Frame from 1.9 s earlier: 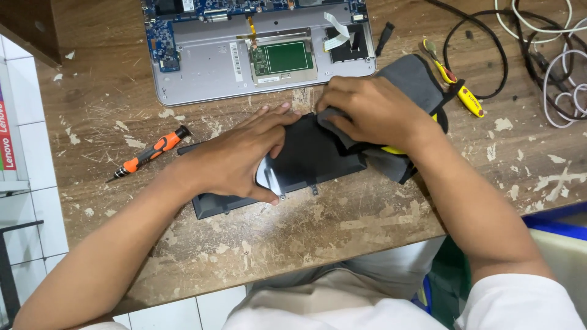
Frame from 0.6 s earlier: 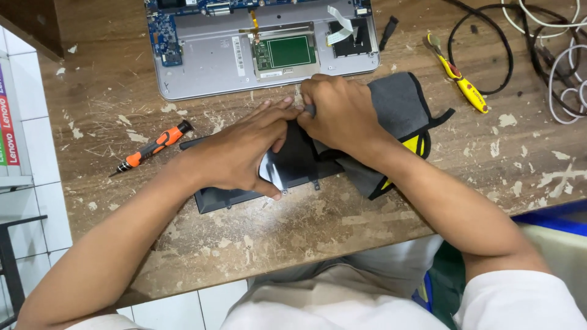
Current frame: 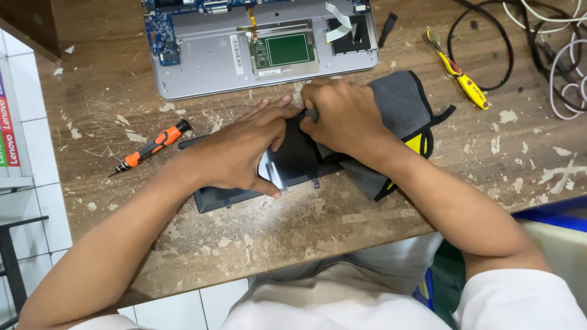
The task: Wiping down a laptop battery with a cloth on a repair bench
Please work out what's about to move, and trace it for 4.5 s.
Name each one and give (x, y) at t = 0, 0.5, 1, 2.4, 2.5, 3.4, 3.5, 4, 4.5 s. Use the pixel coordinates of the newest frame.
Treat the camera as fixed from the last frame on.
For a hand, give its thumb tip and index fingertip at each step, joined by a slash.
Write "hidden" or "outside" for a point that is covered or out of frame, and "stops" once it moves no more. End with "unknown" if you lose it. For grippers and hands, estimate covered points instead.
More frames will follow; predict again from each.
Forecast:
grey and yellow cleaning cloth: (393, 128) (402, 103) (402, 102) (413, 110) (407, 107) (417, 102) (413, 100) (418, 103) (416, 107)
right hand: (315, 118)/(322, 117) (328, 122)/(327, 108) (331, 122)/(327, 108) (348, 117)/(348, 109) (336, 120)/(335, 109) (351, 114)/(351, 103) (344, 114)/(347, 102) (352, 117)/(351, 106) (351, 119)/(351, 109)

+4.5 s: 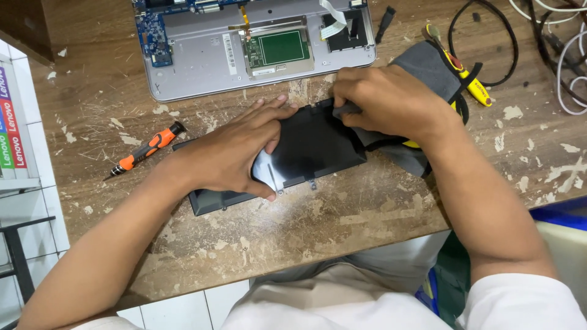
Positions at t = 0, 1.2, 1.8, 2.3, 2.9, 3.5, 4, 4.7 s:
grey and yellow cleaning cloth: (415, 105) (403, 114) (402, 104) (406, 103) (415, 103) (418, 104) (401, 103) (415, 104)
right hand: (348, 118)/(347, 107) (334, 118)/(335, 110) (327, 121)/(319, 104) (333, 126)/(325, 104) (347, 118)/(345, 104) (354, 115)/(352, 98) (322, 115)/(324, 105) (348, 115)/(345, 102)

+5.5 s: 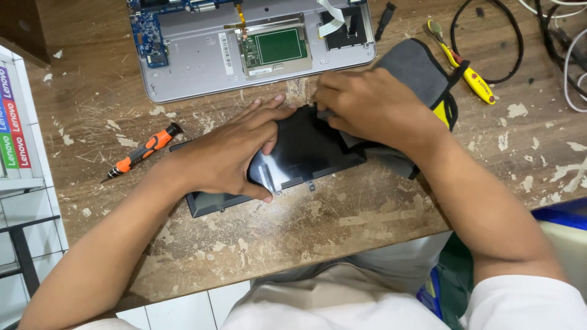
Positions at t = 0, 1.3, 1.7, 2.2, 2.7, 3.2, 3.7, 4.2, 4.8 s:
grey and yellow cleaning cloth: (405, 105) (397, 112) (404, 119) (407, 119) (405, 120) (390, 129) (383, 134) (383, 135) (404, 102)
right hand: (333, 120)/(330, 106) (326, 101)/(319, 96) (344, 98)/(336, 90) (341, 98)/(332, 94) (344, 100)/(334, 95) (306, 118)/(313, 109) (300, 114)/(311, 110) (305, 122)/(313, 117) (327, 120)/(325, 100)

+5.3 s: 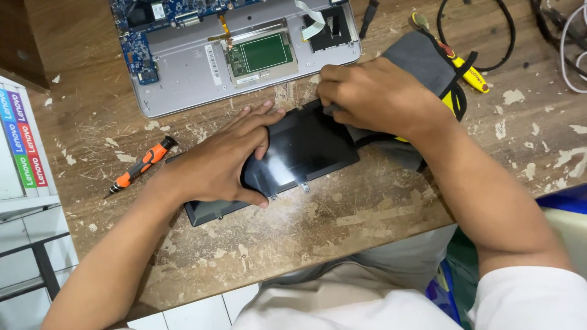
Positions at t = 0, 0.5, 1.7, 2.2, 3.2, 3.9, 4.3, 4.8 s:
grey and yellow cleaning cloth: (413, 97) (397, 97) (406, 95) (378, 104) (369, 141) (318, 162) (301, 171) (297, 176)
flat black laptop battery: (264, 162) (263, 163) (265, 163) (264, 167) (251, 170) (232, 176) stops
left hand: (267, 208)/(255, 168) (266, 209)/(255, 167) (267, 210)/(254, 167) (266, 210)/(253, 164) (231, 139)/(235, 131) (185, 124)/(233, 115) (188, 129)/(241, 101) (176, 117)/(232, 96)
right hand: (341, 108)/(336, 102) (324, 121)/(314, 109) (331, 114)/(325, 98) (300, 120)/(302, 115) (314, 123)/(305, 113) (258, 140)/(254, 136) (241, 137)/(234, 132) (238, 134)/(244, 136)

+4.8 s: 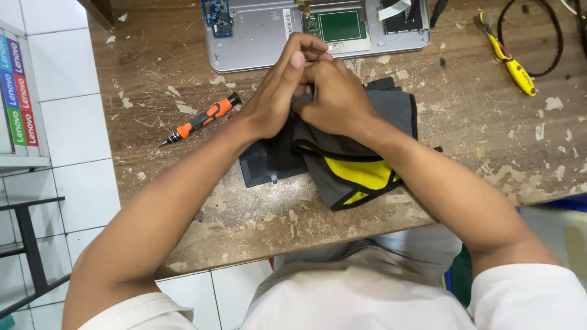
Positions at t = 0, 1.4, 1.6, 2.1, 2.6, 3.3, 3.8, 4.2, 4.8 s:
grey and yellow cleaning cloth: (358, 147) (360, 144) (335, 143) (366, 142) (395, 141) (318, 161) (381, 155) (367, 143) (431, 145)
left hand: (298, 57)/(327, 53) (284, 53)/(322, 55) (272, 45)/(318, 58) (274, 48)/(321, 65) (275, 46)/(321, 67) (276, 44)/(320, 68) (276, 44)/(320, 68) (283, 46)/(320, 69) (289, 47)/(320, 70)
right hand: (304, 100)/(313, 101) (291, 149)/(292, 159) (266, 158)/(266, 168) (302, 145)/(299, 156) (329, 145)/(324, 137) (252, 175)/(255, 169) (314, 136)/(318, 130) (302, 107)/(307, 101) (374, 105)/(384, 100)

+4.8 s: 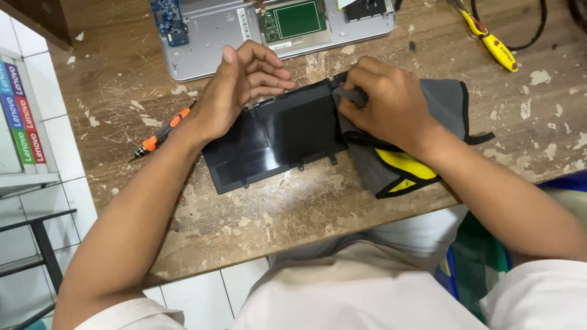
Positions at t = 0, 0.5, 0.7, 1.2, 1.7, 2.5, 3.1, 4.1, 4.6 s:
grey and yellow cleaning cloth: (406, 136) (426, 132) (424, 131) (377, 130) (311, 143) (276, 148) (319, 142) (429, 78) (416, 83)
flat black laptop battery: (285, 131) (299, 127) (298, 126) (282, 135) (268, 137) (269, 137) (270, 136) (298, 123) (297, 129)
left hand: (227, 53)/(278, 69) (228, 51)/(278, 67) (229, 47)/(279, 66) (221, 46)/(278, 66) (197, 32)/(277, 66) (192, 25)/(275, 63) (196, 24)/(277, 66) (303, 124)/(300, 106) (306, 128)/(310, 106)
right hand: (345, 98)/(353, 93) (372, 84)/(379, 77) (368, 83)/(371, 76) (310, 99)/(310, 94) (240, 129)/(240, 122) (209, 134)/(215, 134) (253, 110)/(261, 107) (372, 62)/(371, 55) (351, 79)/(349, 71)

